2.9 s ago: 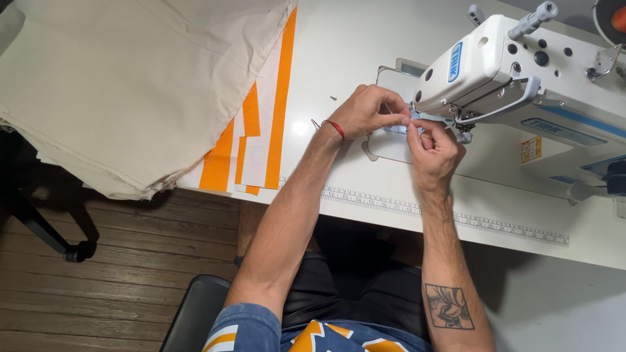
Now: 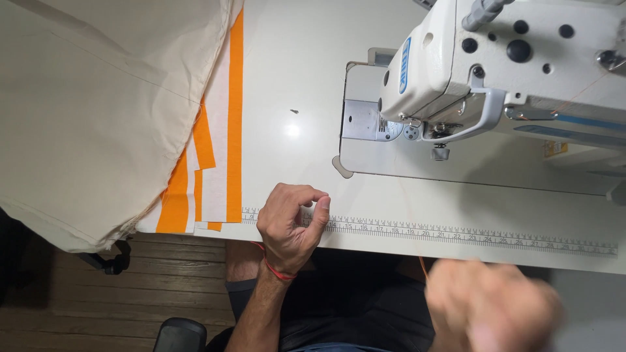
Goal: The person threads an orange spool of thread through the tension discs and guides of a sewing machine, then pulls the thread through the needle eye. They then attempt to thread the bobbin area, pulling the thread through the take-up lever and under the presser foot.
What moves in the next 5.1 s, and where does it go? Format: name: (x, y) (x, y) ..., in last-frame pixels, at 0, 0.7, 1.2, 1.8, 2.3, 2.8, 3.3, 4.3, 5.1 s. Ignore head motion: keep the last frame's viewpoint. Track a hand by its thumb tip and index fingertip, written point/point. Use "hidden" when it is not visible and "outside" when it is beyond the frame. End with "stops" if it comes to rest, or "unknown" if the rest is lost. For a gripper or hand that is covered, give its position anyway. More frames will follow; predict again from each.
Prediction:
orange sewing thread: (411, 220) (385, 194) (397, 200) (391, 186) (385, 180) (384, 174) (386, 181) (380, 173) (378, 170)
left hand: (325, 195)/(324, 201) (328, 195)/(324, 193) (381, 126)/(378, 110) (382, 116)/(382, 115) (378, 116)/(385, 113) (377, 117)/(383, 114) (374, 145)/(376, 129) (376, 121)/(380, 116) (373, 121)/(375, 122)
right hand: (460, 316)/(463, 305) (429, 216)/(438, 223) (416, 131)/(419, 135) (402, 126)/(406, 135) (393, 123)/(401, 120) (399, 124)/(405, 120) (398, 126)/(402, 123) (401, 125)/(404, 122) (397, 119)/(399, 127)

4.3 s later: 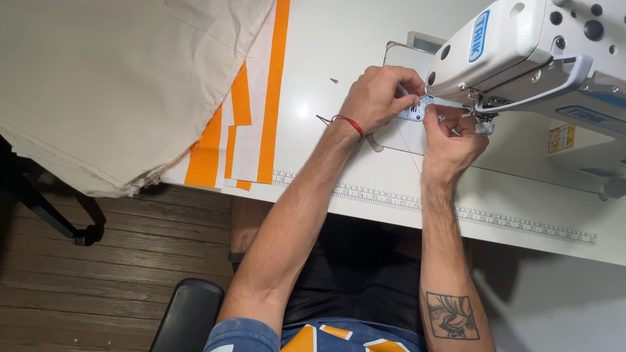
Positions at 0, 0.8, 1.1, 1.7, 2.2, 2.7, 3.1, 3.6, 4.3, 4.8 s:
orange sewing thread: (410, 152) (409, 148) (409, 149) (410, 150) (405, 135) (360, 120) (326, 131) (388, 159) (416, 156) (403, 125)
left hand: (416, 99)/(422, 94) (414, 98)/(417, 99) (417, 97)/(423, 96) (420, 88)/(419, 94) (359, 93)/(358, 95) (244, 116)/(247, 120) (187, 140)/(190, 147) (386, 223)/(356, 151) (450, 228)/(479, 178) (433, 164)/(433, 163)
right hand: (434, 108)/(438, 105) (433, 101)/(433, 109) (432, 100)/(433, 103) (428, 97)/(434, 99) (434, 141)/(443, 132) (446, 170)/(457, 159) (429, 189)/(440, 176) (430, 215)/(446, 194) (448, 209)/(446, 212) (458, 174)/(464, 168)

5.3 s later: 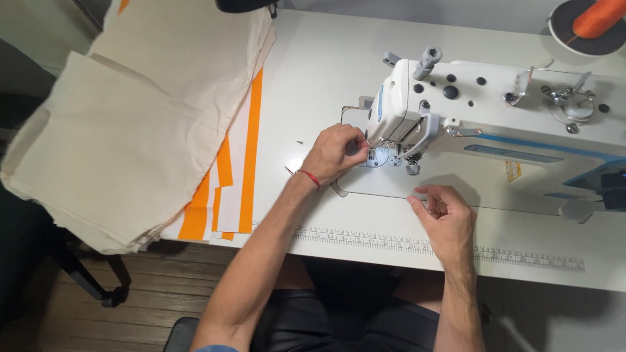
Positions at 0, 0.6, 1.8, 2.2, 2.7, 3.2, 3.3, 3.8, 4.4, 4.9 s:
orange sewing thread: (370, 149) (370, 150) (381, 145) (382, 146) (383, 148) (386, 149) (387, 149) (387, 150) (381, 160) (382, 165)
left hand: (371, 148)/(363, 149) (366, 150)/(362, 152) (370, 139)/(365, 148) (372, 140)/(367, 147) (375, 141)/(367, 150) (373, 141)/(368, 150) (373, 141)/(369, 150) (373, 142)/(368, 149) (371, 160)/(365, 160) (376, 163)/(370, 162)
right hand: (409, 197)/(419, 189) (407, 183)/(422, 174) (410, 172)/(424, 164) (408, 171)/(419, 165) (399, 166)/(413, 167) (393, 160)/(410, 168) (394, 161)/(409, 166) (394, 162)/(407, 162) (383, 172)/(391, 158) (387, 170)/(392, 166)

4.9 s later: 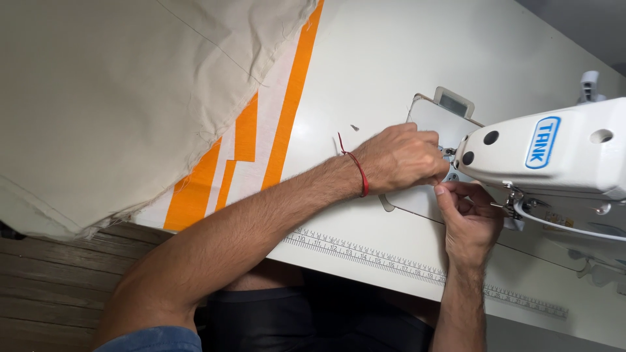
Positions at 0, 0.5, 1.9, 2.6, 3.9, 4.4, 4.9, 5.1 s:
orange sewing thread: (440, 182) (446, 193) hidden (476, 191) (420, 238) stops
left hand: (438, 180)/(431, 176) (450, 222)/(441, 219) unknown
right hand: (438, 186)/(446, 184) (446, 209)/(453, 197) (436, 216)/(448, 205) (396, 305)/(391, 280) (454, 213)/(460, 208) (447, 214)/(471, 211) (433, 202)/(445, 196) (438, 201)/(446, 198)

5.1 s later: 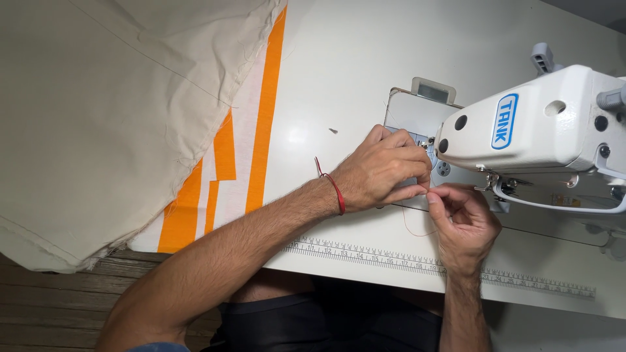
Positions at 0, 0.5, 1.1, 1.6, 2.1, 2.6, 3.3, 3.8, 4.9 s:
left hand: (431, 189)/(412, 185) (431, 188)/(413, 186) (432, 189)/(414, 188) (429, 185)/(413, 184) (424, 146)/(414, 148) (425, 143)/(418, 144) (425, 139)/(417, 143) (421, 132)/(411, 149) (432, 136)/(412, 145)
right hand: (430, 194)/(437, 189) (436, 195)/(440, 193) (428, 195)/(457, 205) (440, 196)/(464, 204) (436, 192)/(451, 191) (438, 190)/(454, 188) (437, 188)/(459, 187) (439, 165)/(456, 166) (433, 154)/(439, 156)

